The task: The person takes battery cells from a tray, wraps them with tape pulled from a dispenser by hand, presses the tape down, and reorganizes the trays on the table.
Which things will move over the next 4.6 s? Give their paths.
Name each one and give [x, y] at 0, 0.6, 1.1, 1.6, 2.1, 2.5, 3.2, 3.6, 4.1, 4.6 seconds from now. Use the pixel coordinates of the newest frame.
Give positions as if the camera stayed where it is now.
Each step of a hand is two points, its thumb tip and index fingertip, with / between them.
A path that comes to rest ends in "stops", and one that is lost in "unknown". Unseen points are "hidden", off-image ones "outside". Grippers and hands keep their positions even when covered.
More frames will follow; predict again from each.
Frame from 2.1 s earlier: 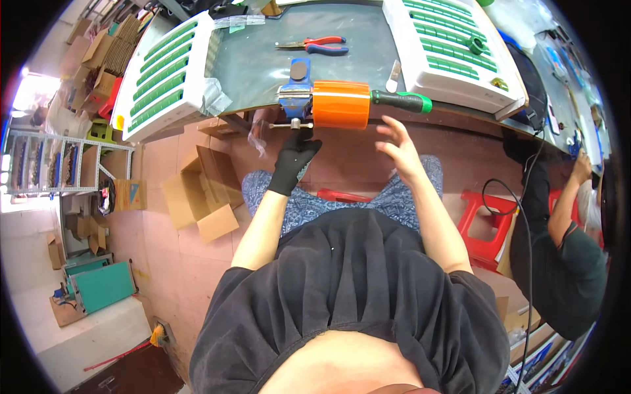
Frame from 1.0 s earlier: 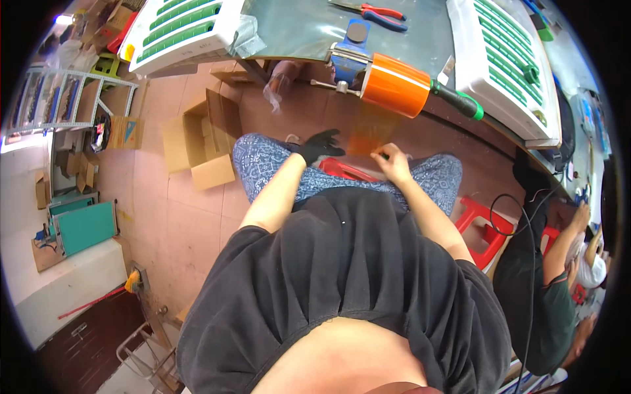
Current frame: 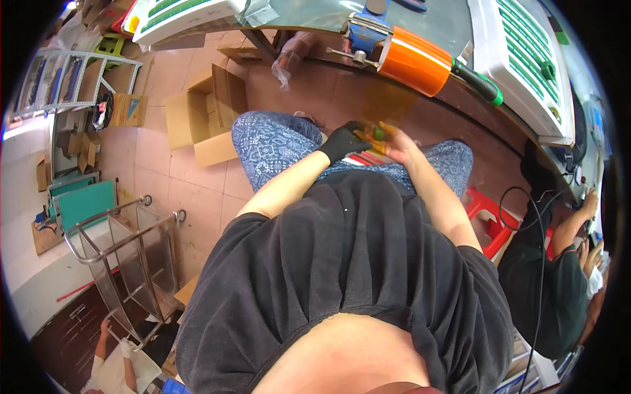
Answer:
left hand: [369, 147]/[365, 129] [369, 148]/[367, 135] [367, 150]/[364, 139] [370, 151]/[367, 140] [380, 144]/[378, 134] [379, 149]/[380, 135] [381, 134]/[383, 129] [379, 140]/[373, 134] [378, 129]/[383, 125] [384, 132]/[385, 125]
right hand: [383, 122]/[373, 123] [374, 128]/[364, 132] [375, 130]/[365, 138] [375, 130]/[364, 141] [390, 143]/[385, 132] [385, 138]/[384, 132] [379, 144]/[382, 135] [378, 143]/[378, 135] [380, 143]/[383, 131] [383, 142]/[386, 132]

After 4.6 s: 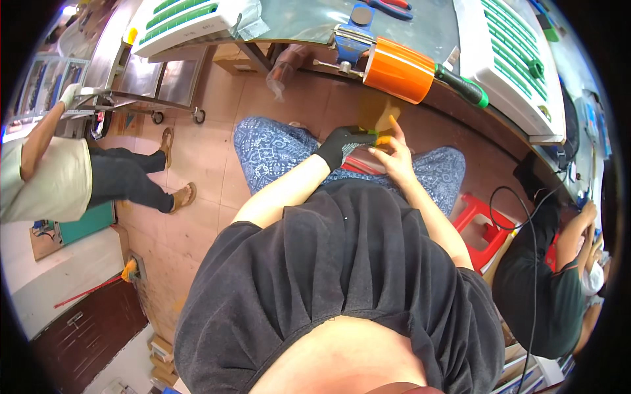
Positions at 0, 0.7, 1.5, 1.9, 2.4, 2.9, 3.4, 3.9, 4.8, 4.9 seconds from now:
green ring-shaped cell: [374, 138] [372, 136] [364, 144] [368, 147] [366, 147] [367, 145] [369, 146] [356, 153] [371, 149] [377, 150]
thin metal cutter blade: [453, 58] [453, 58] [450, 60] [453, 96] [395, 159] [370, 143] [376, 143] [403, 113] [450, 60] [450, 60]
left hand: [372, 141]/[374, 134] [369, 144]/[368, 126] [363, 153]/[363, 138] [364, 150]/[369, 146] [366, 150]/[371, 146] [366, 144]/[372, 146] [366, 143]/[371, 146] [357, 158]/[359, 156] [371, 162]/[375, 146] [372, 164]/[375, 147]
right hand: [372, 151]/[375, 141] [370, 149]/[371, 141] [440, 90]/[449, 73] [451, 104]/[458, 97] [412, 166]/[413, 162] [387, 153]/[384, 144] [390, 152]/[386, 142] [427, 139]/[428, 132] [413, 152]/[403, 136] [408, 157]/[395, 139]

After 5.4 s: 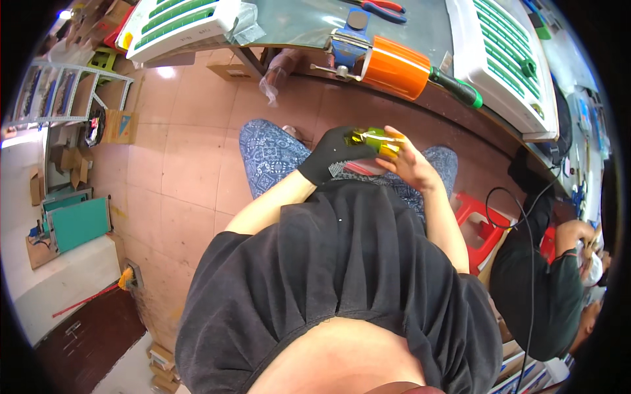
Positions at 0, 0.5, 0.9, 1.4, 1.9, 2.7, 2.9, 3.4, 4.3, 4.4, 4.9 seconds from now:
green ring-shaped cell: [375, 140] [396, 139] [388, 152] [383, 151] [380, 146] [380, 139] [380, 139] [379, 140] [382, 156] [382, 157] [383, 150]
left hand: [373, 153]/[376, 138] [334, 133]/[340, 131] [378, 156]/[388, 137] [371, 155]/[373, 145] [376, 155]/[376, 145] [375, 145]/[374, 136] [376, 142]/[373, 133] [374, 136]/[371, 131] [368, 169]/[373, 159] [368, 171]/[368, 162] [343, 135]/[347, 125]
right hand: [406, 161]/[382, 133] [389, 153]/[392, 124] [390, 169]/[382, 141] [384, 168]/[377, 145] [379, 163]/[377, 143] [371, 152]/[383, 134] [371, 149]/[386, 133] [377, 150]/[384, 132] [377, 173]/[377, 149] [376, 176]/[375, 153] [381, 171]/[377, 143]

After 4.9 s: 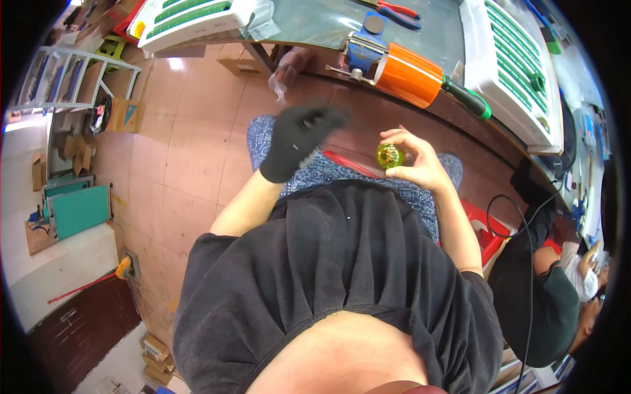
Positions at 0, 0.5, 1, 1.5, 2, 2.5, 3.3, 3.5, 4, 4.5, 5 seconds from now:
green ring-shaped cell: [389, 156] [386, 169] [395, 152] [385, 160] [383, 154] [387, 181] [405, 143] [401, 141] [397, 143] [394, 140] [394, 137]
left hand: [352, 139]/[356, 129] [383, 166]/[387, 157] [381, 165]/[387, 156] [375, 177]/[375, 167] [373, 169]/[382, 160] [372, 193]/[369, 181] [382, 142]/[399, 143] [381, 148]/[383, 119] [387, 154]/[388, 143] [384, 149]/[383, 137] [385, 149]/[383, 138]
right hand: [386, 176]/[384, 148] [385, 186]/[376, 162] [393, 163]/[386, 144] [379, 176]/[380, 149] [385, 166]/[386, 143] [384, 189]/[376, 175] [400, 165]/[398, 129] [398, 161]/[402, 128] [389, 161]/[398, 135] [382, 154]/[395, 130] [388, 150]/[401, 130]

